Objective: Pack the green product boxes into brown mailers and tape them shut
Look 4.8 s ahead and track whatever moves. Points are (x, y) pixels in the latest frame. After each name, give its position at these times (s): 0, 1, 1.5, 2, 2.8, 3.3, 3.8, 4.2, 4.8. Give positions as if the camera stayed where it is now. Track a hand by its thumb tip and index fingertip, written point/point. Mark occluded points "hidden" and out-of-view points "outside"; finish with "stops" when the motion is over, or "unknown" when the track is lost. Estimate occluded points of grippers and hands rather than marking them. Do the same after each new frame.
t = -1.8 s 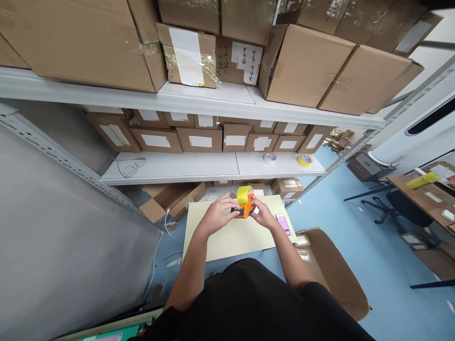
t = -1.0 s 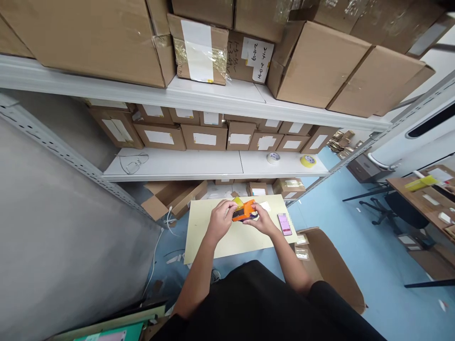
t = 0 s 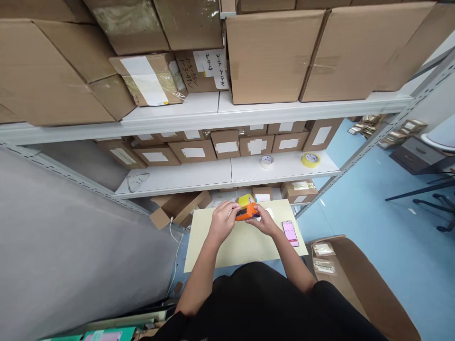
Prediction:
orange and blue tape dispenser: (247, 209) (257, 206) (256, 207) (267, 202) (259, 208) (252, 222) (253, 212) (254, 189) (250, 172)
left hand: (238, 207)/(242, 210) (249, 202)/(253, 205) (244, 203)/(247, 202) (244, 206)/(235, 189) (249, 219)/(244, 205) (251, 221)/(248, 215) (246, 218)/(242, 210) (234, 213)/(233, 207) (228, 218)/(227, 212)
right hand: (246, 220)/(248, 211) (256, 217)/(256, 206) (255, 217)/(254, 205) (268, 207)/(262, 203) (271, 200)/(264, 215) (259, 212)/(254, 227) (251, 219)/(258, 216) (254, 194)/(255, 188) (250, 177)/(251, 172)

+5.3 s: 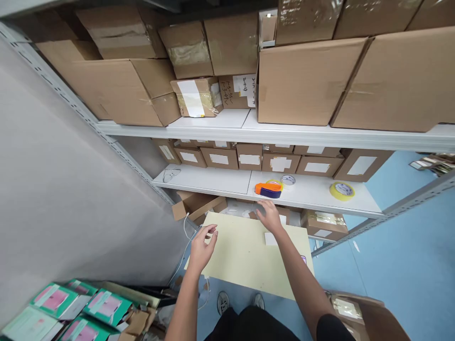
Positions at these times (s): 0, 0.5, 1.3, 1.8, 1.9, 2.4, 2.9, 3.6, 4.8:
green product box: (55, 299) (55, 299) (55, 299) (55, 299) (55, 299) (60, 302) (35, 311) (161, 246) (231, 242)
left hand: (216, 232)/(217, 227) (165, 274)/(167, 259) outside outside (39, 335)/(36, 330) (66, 313)/(63, 307) (42, 327)/(25, 323) (160, 267)/(161, 250) (228, 254)/(232, 249)
right hand: (258, 209)/(255, 202) (200, 239)/(196, 229) outside (59, 323)/(57, 306) (70, 309)/(70, 293) (73, 304)/(77, 302) (45, 320)/(59, 297) (167, 267)/(170, 246) (232, 252)/(234, 250)

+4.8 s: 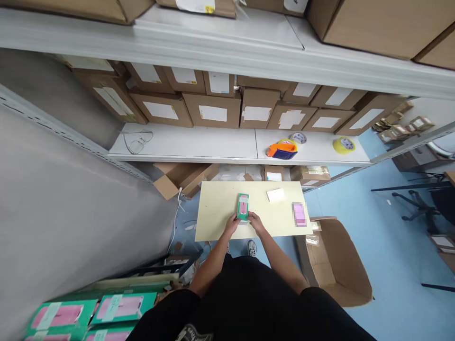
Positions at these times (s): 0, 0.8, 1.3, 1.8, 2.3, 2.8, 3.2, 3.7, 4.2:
pale blue bottle with metallic lid: hidden hidden hidden hidden hidden (243, 203) (242, 204) (241, 202) (255, 199)
left hand: (242, 218)/(243, 213) (241, 198)/(240, 195) (246, 208)/(247, 199) (238, 192)/(235, 182) (238, 201)/(242, 194) (241, 211)/(242, 196) (241, 212)/(242, 196) (242, 211)/(242, 195) (243, 216)/(238, 190)
right hand: (247, 215)/(246, 213) (244, 206)/(247, 202) (250, 215)/(252, 203) (245, 214)/(247, 205) (244, 207)/(247, 202) (251, 206)/(254, 198) (244, 207)/(244, 200) (245, 206)/(247, 198) (259, 191)/(266, 182)

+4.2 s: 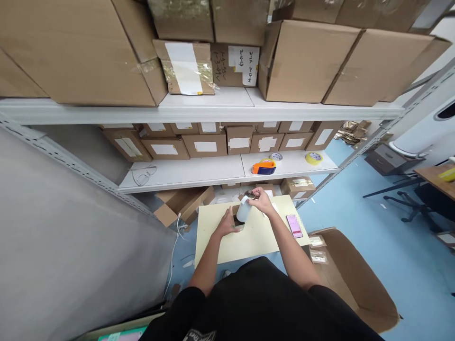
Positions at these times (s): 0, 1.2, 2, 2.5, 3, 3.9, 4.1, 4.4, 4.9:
green product box: (238, 219) (242, 228) (242, 228) (242, 228) (242, 228) (242, 228) (242, 228) (242, 228) (241, 224)
pale blue bottle with metallic lid: (245, 207) (251, 206) (249, 210) (246, 204) (245, 201) (246, 209) (245, 211) (235, 208) (236, 214)
left hand: (240, 230)/(233, 207) (258, 211)/(249, 200) (254, 208)/(245, 198) (250, 200)/(235, 183) (248, 197)/(231, 180) (250, 204)/(232, 187) (250, 202)/(237, 190) (236, 203)/(227, 193) (238, 212)/(231, 203)
right hand: (248, 200)/(253, 193) (251, 200)/(254, 193) (250, 211)/(248, 195) (246, 220)/(250, 193) (247, 219)/(254, 190) (244, 220)/(253, 195) (242, 222)/(251, 197) (247, 223)/(248, 208) unknown

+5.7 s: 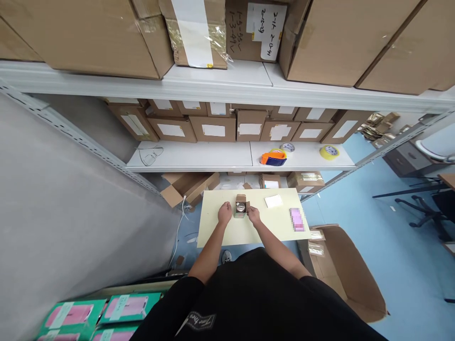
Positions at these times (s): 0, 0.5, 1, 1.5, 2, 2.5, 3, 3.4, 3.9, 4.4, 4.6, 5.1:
orange and blue tape dispenser: (274, 158) (274, 158) (274, 158) (274, 158) (274, 158) (274, 158) (274, 158) (274, 158) (268, 156) (264, 165) (257, 178) (266, 206)
green product box: (241, 207) (241, 208) (241, 208) (241, 208) (238, 205) (215, 197) stops
left hand: (233, 205)/(233, 204) (240, 210)/(239, 201) (238, 212)/(240, 207) (239, 209)/(238, 203) (235, 206)/(234, 199) (211, 198)/(209, 191) (207, 195)/(203, 191) (230, 189)/(229, 183) (242, 194)/(240, 188) (232, 198)/(231, 191) (227, 199)/(227, 193) (223, 211)/(222, 204)
right hand: (247, 206)/(246, 212) (243, 214)/(243, 207) (244, 211)/(245, 207) (245, 209)/(247, 207) (240, 206)/(239, 205) (215, 197)/(216, 194) (217, 197)/(219, 194) (258, 184)/(258, 180) (270, 163)/(269, 159) (265, 173)/(265, 165) (258, 187)/(259, 179) (268, 216)/(266, 209)

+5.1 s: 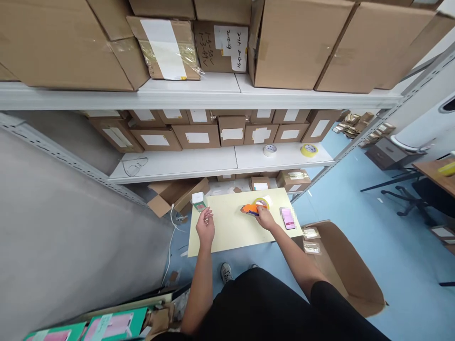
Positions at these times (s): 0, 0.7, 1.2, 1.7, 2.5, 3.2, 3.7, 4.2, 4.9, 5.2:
orange and blue tape dispenser: (255, 207) (272, 223) stops
left hand: (209, 215)/(209, 208) (231, 243)/(227, 238) (203, 332)/(194, 316) unknown
right hand: (256, 217)/(254, 210) (271, 227)/(271, 223) (227, 258)/(221, 243) outside outside outside outside outside outside outside

